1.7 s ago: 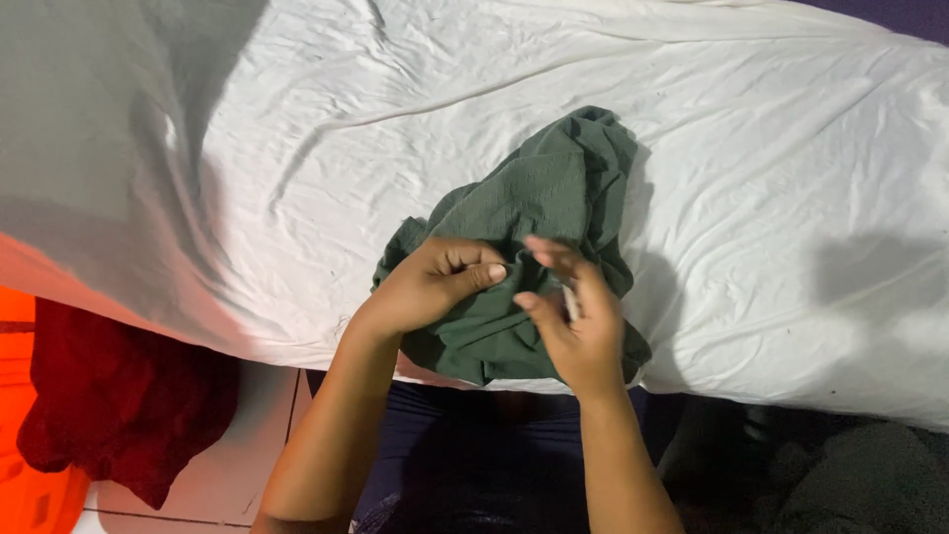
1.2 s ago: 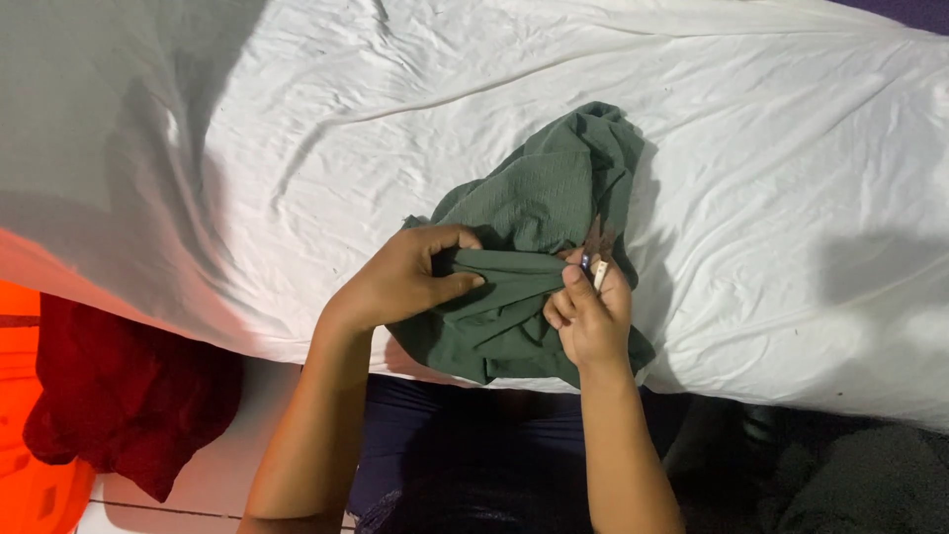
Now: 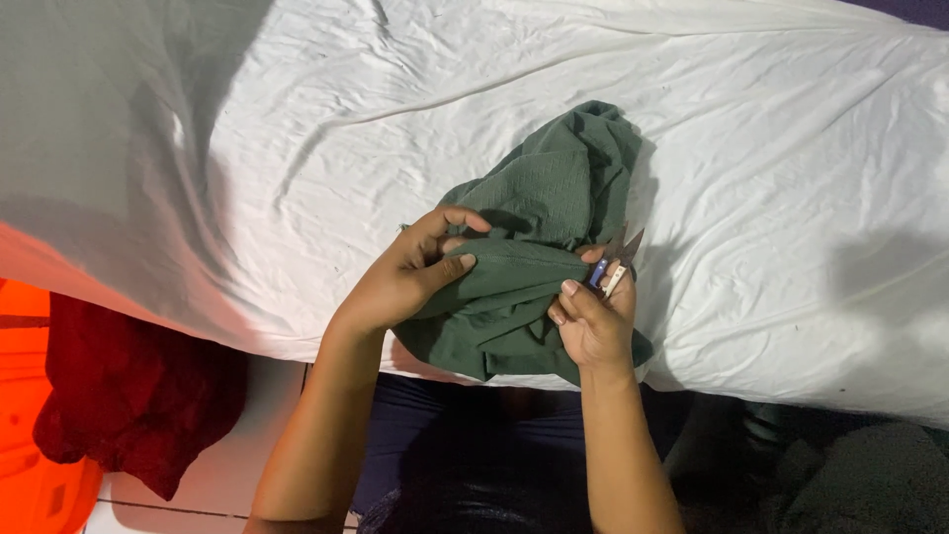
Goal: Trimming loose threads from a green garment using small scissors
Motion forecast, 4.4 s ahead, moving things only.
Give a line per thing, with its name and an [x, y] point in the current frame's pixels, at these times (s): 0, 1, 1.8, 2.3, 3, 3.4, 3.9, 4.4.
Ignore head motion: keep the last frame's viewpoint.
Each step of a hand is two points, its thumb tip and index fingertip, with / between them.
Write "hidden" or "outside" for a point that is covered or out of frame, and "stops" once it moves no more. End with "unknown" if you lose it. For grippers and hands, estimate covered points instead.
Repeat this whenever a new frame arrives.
small thread scissors: [612, 264] [534, 297] [527, 286] [579, 306] [615, 251] [618, 250] [614, 268] [572, 262]
left hand: [462, 263]/[481, 233] [506, 294]/[515, 265] [502, 290]/[515, 265] [506, 288]/[525, 255] [451, 256]/[453, 264] [442, 236]/[450, 261] [451, 250]/[459, 272] [477, 278]/[481, 273]
right hand: [565, 282]/[583, 258] [527, 305]/[542, 263] [531, 290]/[532, 260] [535, 294]/[564, 250] [592, 256]/[585, 259] [598, 255]/[587, 256] [591, 257]/[595, 249] [543, 268]/[542, 270]

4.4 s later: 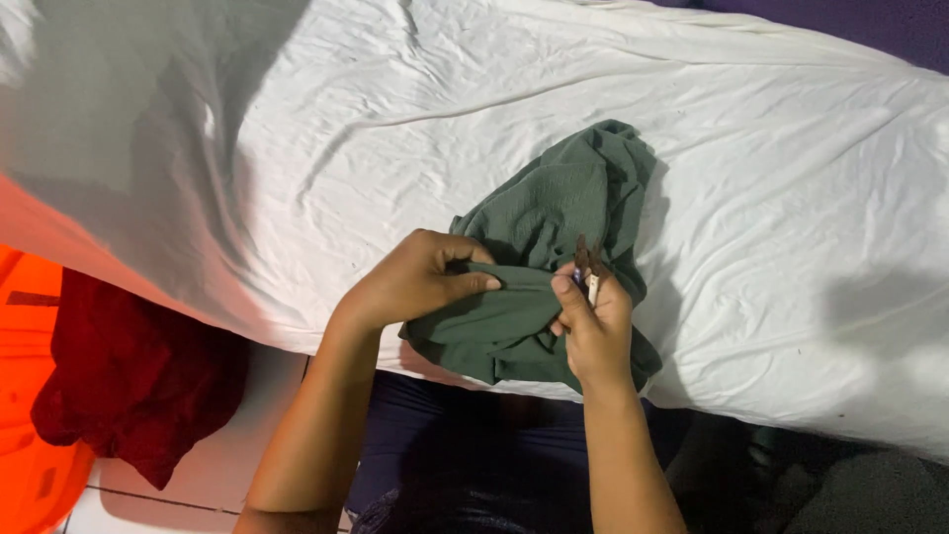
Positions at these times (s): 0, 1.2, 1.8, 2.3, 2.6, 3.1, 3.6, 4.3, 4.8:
green garment: [541, 252] [539, 266] [544, 260] [560, 245] stops
small thread scissors: [587, 273] [662, 240] [670, 285] [562, 297] [571, 284] [574, 278] [575, 271] [554, 343] [527, 327]
left hand: [497, 281]/[501, 277] [439, 189]/[456, 180] [472, 265]/[483, 227] [521, 280]/[523, 265] [511, 264]/[514, 264] [531, 266]/[528, 267] [536, 277]/[536, 271] [503, 265]/[513, 270] [503, 267]/[507, 277]
right hand: [559, 277]/[557, 279] [626, 248]/[622, 235] [633, 273]/[639, 270] [525, 286]/[550, 260] [545, 278]/[547, 278] [551, 274]/[547, 275] [551, 270]/[546, 272] [563, 333]/[536, 317] [537, 327]/[503, 337]

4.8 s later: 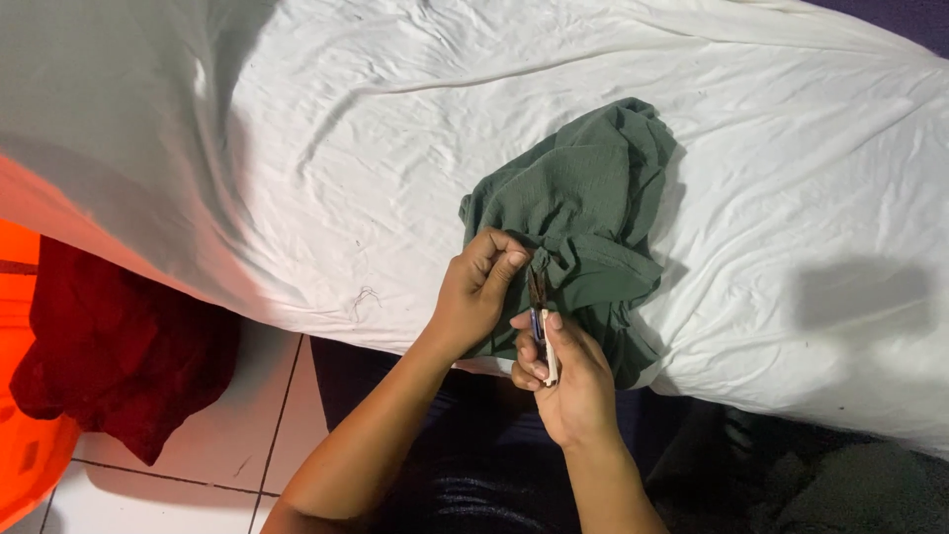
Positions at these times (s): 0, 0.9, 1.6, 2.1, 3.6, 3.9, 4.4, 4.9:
small thread scissors: [541, 314] [596, 277] [587, 262] [567, 273] [589, 287] [569, 297] [577, 303] [588, 277]
left hand: [520, 251]/[522, 262] [527, 272]/[525, 249] [526, 254]/[527, 247] [538, 262]/[541, 255] [531, 264]/[531, 263] [535, 265]/[533, 263] [535, 262]/[529, 260] [528, 263]/[527, 247]
right hand: [552, 315]/[515, 324] [559, 284]/[567, 260] [563, 261]/[556, 262] [544, 248]/[547, 253] [574, 258]/[568, 266] [538, 274]/[546, 270] [546, 278]/[552, 276] [566, 266]/[560, 269]

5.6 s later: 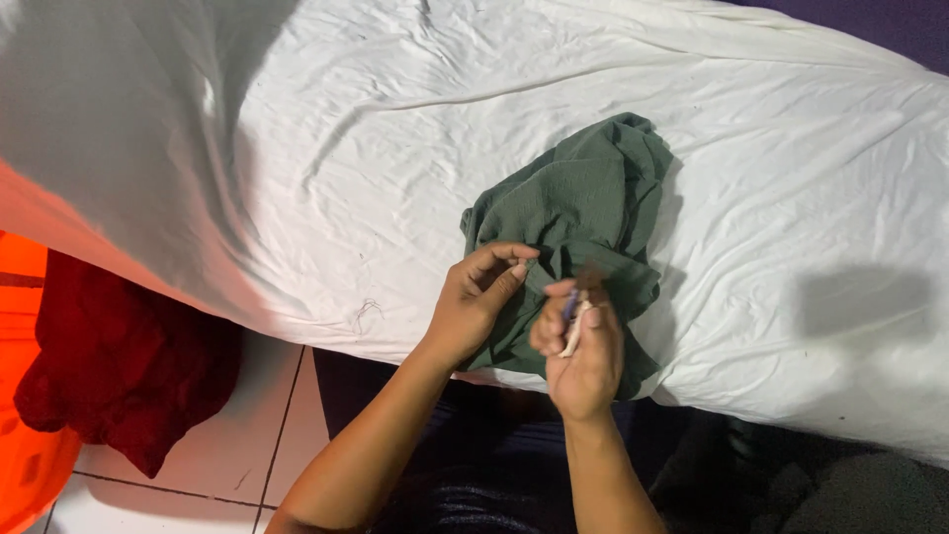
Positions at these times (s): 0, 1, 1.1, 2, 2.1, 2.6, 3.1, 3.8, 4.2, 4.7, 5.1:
small thread scissors: [575, 313] [536, 310] [533, 311] [528, 303] [528, 302] [529, 301] [530, 301] [532, 304] stops
left hand: [525, 268]/[536, 253] [515, 249]/[522, 247] [515, 248]/[522, 248] [509, 259]/[512, 264] [511, 258]/[515, 265] [506, 260]/[510, 269] [513, 263]/[515, 270] [514, 268]/[520, 281] [518, 271]/[522, 279] [522, 267]/[526, 280] [526, 266]/[530, 274]
right hand: [591, 308]/[549, 288] [545, 312]/[507, 311] [544, 312]/[507, 312] [529, 293]/[508, 302] [530, 291]/[511, 302] [528, 284]/[515, 302] [528, 285]/[514, 301] [534, 289]/[514, 303] [536, 287]/[516, 305] [547, 300]/[519, 315] [549, 296]/[520, 309]

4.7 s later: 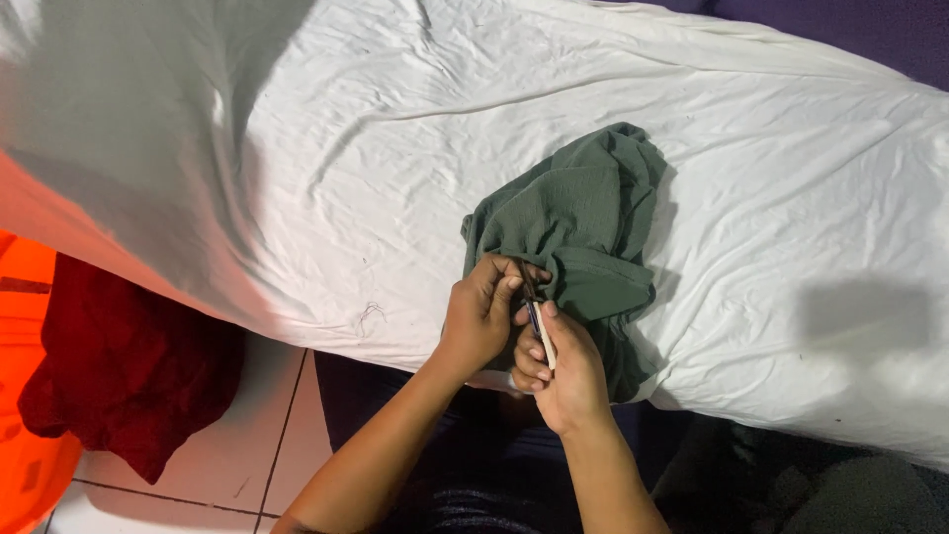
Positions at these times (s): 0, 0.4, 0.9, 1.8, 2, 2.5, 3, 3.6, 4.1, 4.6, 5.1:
right hand: [545, 302]/[518, 317] [547, 298]/[519, 311] [551, 301]/[518, 316] [545, 301]/[518, 320] [553, 303]/[518, 322] [542, 286]/[520, 308] [549, 291]/[513, 306] [545, 312]/[513, 326] [540, 319]/[510, 340] [534, 286]/[510, 303] [537, 302]/[517, 321]

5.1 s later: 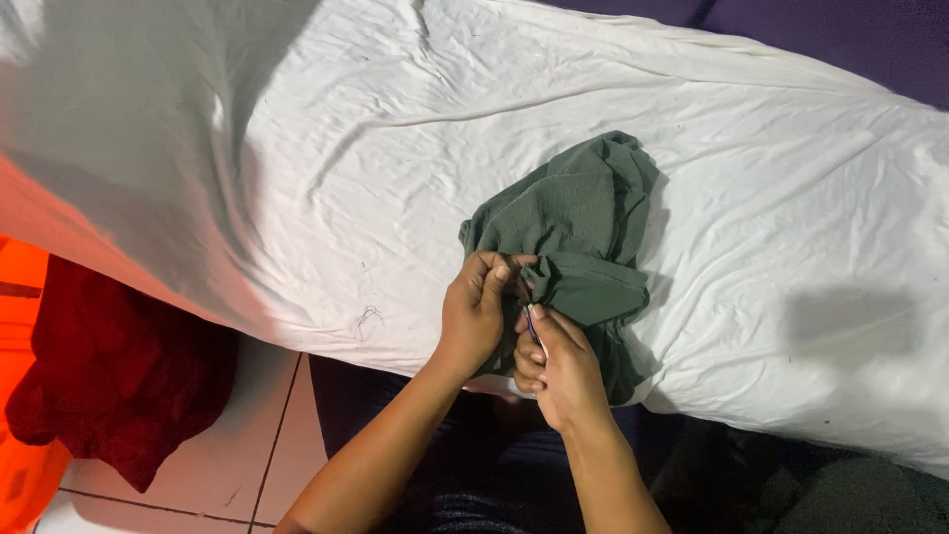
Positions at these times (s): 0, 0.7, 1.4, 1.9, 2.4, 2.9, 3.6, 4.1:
small thread scissors: [531, 314] [531, 308] [532, 310] [532, 316] [526, 321] [552, 323] [590, 284] [608, 288]
left hand: [506, 263]/[517, 277] [514, 267]/[523, 284] [510, 267]/[524, 279] [507, 268]/[519, 281] [505, 264]/[516, 280] [507, 268]/[514, 282] [475, 303]/[474, 347] [536, 284]/[540, 285]
right hand: [535, 306]/[515, 324] [542, 293]/[513, 312] [547, 296]/[514, 320] [544, 304]/[515, 327] [535, 312]/[510, 331] [569, 320]/[531, 316] [559, 291]/[562, 291] [573, 296]/[571, 293]

